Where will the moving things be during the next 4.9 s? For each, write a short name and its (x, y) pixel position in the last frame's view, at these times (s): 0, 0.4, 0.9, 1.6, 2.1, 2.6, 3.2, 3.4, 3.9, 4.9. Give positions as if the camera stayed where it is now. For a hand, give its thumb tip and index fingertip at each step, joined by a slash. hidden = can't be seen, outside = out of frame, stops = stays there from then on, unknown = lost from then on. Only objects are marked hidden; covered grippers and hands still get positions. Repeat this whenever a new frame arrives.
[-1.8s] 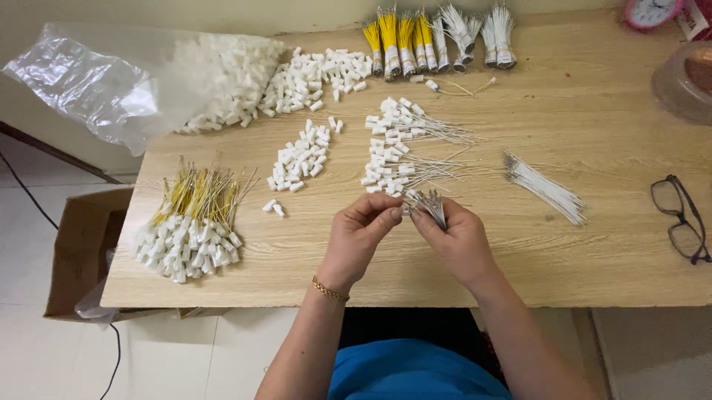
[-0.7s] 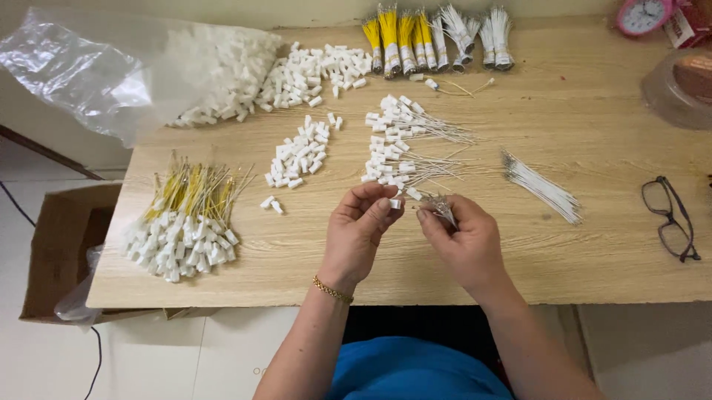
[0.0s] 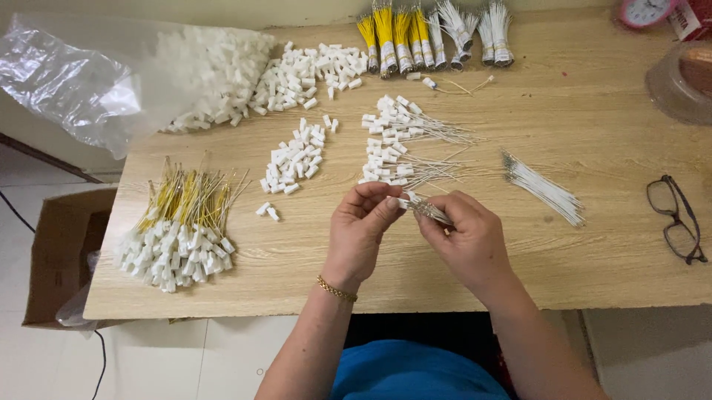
bunch of white wires with metal tips: (434, 213) (432, 202) (418, 197) (512, 164) (426, 180) (428, 184) (423, 185) (441, 171) (435, 181) (427, 183)
small white plastic connector: (402, 203) (403, 189) (393, 187) hidden hidden hidden hidden hidden hidden hidden
small white plastic connector: (273, 214) (273, 214) (273, 214) (273, 214) (319, 206) (378, 195) (402, 188) (400, 189) (393, 174) (404, 180)
left hand: (396, 199)/(386, 187) (404, 186)/(396, 173) (394, 184)/(387, 177) (395, 192)/(381, 176) (274, 211)/(267, 209) (374, 200)/(377, 183) (400, 187)/(404, 185) (397, 183)/(402, 183) (384, 172)/(389, 162) (395, 174)/(394, 170)
right hand: (419, 214)/(424, 211) (416, 203)/(425, 199) (409, 202)/(412, 196) (488, 158)/(478, 161) (424, 192)/(420, 205) (415, 189)/(414, 198) (413, 185)/(415, 195) (430, 171)/(426, 185) (419, 188)/(426, 194) (420, 189)/(423, 195)

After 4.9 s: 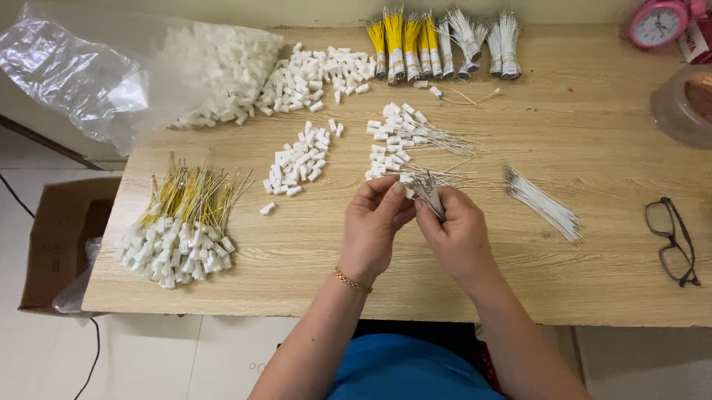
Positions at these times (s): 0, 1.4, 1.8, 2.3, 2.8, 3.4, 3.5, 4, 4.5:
left hand: (399, 185)/(398, 180) (410, 196)/(409, 187) (409, 195)/(411, 191) (394, 186)/(406, 182) (399, 183)/(413, 191) (392, 179)/(402, 193) (396, 178)/(403, 191) (404, 177)/(403, 191) (404, 175)/(400, 189)

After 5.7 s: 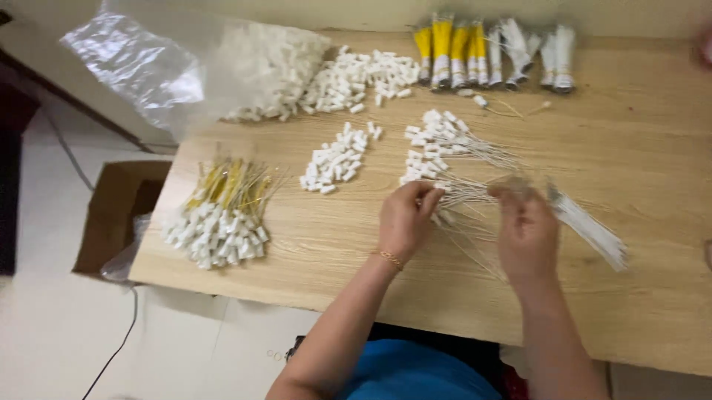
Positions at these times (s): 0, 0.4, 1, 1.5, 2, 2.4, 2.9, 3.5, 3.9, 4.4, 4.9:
bunch of white wires with metal tips: (516, 191) (487, 190) (480, 204) (479, 207) (486, 198) (479, 211) (479, 216) (472, 211) (469, 207) (471, 201) (537, 192)
small white plastic connector: hidden hidden hidden (428, 210) (439, 209) (440, 207) (436, 202) (444, 203) (448, 203) (450, 204) hidden
left hand: (450, 193)/(439, 193) (331, 195)/(330, 186) (349, 201)/(349, 197) (425, 215)/(429, 203) (436, 204)/(438, 202) (431, 201)/(435, 193) (427, 196)/(424, 184) (436, 202)/(434, 189) (443, 202)/(441, 189) (445, 202)/(444, 190) (380, 193)/(386, 185)
right hand: (504, 193)/(491, 196) (480, 192)/(472, 212) (464, 211)/(466, 217) (457, 211)/(460, 212) (473, 202)/(466, 210) (457, 215)/(460, 212) (464, 218)/(463, 220) (459, 211)/(460, 217) (462, 211)/(466, 220) (461, 206)/(465, 222) (521, 192)/(513, 183)

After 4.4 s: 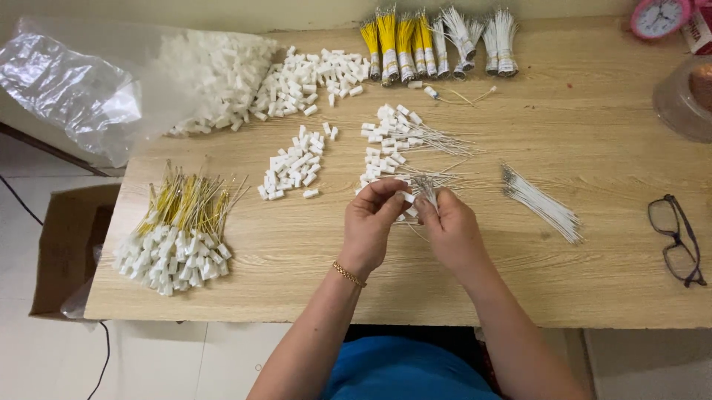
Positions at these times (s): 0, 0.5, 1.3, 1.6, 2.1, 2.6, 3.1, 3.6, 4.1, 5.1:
bunch of white wires with metal tips: (427, 192) (485, 177) (430, 202) (422, 206) (432, 203) (436, 205) (429, 210) (419, 210) (493, 179) (431, 198)
small white plastic connector: (310, 193) hidden hidden (398, 204) (403, 203) (397, 199) (399, 207) (402, 208) hidden hidden
left hand: (403, 196)/(401, 184) (341, 194)/(346, 185) (356, 199)/(356, 191) (393, 200)/(395, 194) (400, 199)/(402, 196) (388, 193)/(387, 178) (392, 199)/(390, 185) (396, 199)/(395, 189) (385, 192)/(380, 181) (373, 193)/(376, 178)
right hand: (418, 199)/(424, 214) (471, 179)/(463, 171) (411, 205)/(413, 210) (410, 211)/(415, 224) (413, 206)/(419, 213) (422, 209)/(424, 214) (412, 216)/(415, 211) (414, 214)/(413, 215) (474, 178)/(463, 182) (419, 200)/(425, 223)

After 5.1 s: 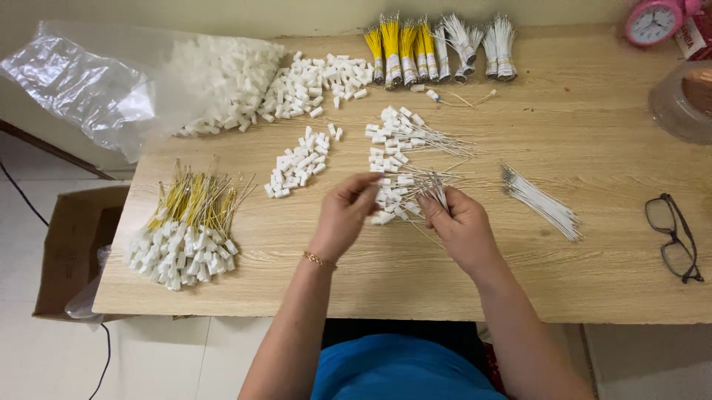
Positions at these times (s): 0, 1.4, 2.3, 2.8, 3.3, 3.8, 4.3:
bunch of white wires with metal tips: (435, 192) (439, 203) (428, 200) (426, 192) (448, 181) (456, 188) (445, 201)
left hand: (378, 189)/(381, 175) (391, 178)/(395, 183) (408, 183)/(404, 193) (347, 179)/(325, 153) (337, 185)/(333, 181) (344, 198)/(351, 184) (385, 230)/(376, 218)
right hand: (423, 194)/(429, 217) (417, 207)/(425, 209) (425, 202)/(427, 207) (420, 196)/(422, 196) (442, 187)/(435, 188) (439, 198)/(446, 202) (439, 205)/(446, 204)

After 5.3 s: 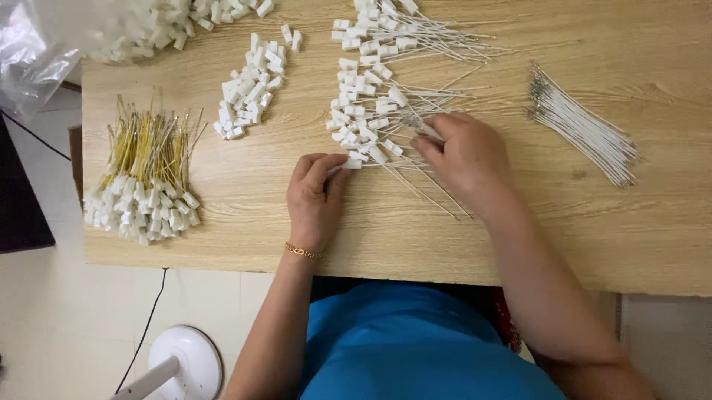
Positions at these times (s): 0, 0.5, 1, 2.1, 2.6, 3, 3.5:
bunch of white wires with metal tips: (423, 128) (440, 118) (404, 202) (395, 210) (395, 213) (386, 211) (376, 213)
small white plastic connector: hidden hidden (360, 214) (363, 219) (349, 190) (352, 195) (352, 203)
left hand: (346, 168)/(343, 156) (341, 167)/(340, 154) (365, 217)/(368, 201) (359, 214)/(369, 205) (338, 191)/(348, 178) (339, 194)/(350, 190) (336, 191)/(347, 199)
right hand: (418, 144)/(427, 127) (426, 133)/(440, 115) (402, 212)/(401, 216) (378, 218)/(379, 213) (379, 215)/(384, 212) (371, 213)/(378, 208) (366, 218)/(372, 214)

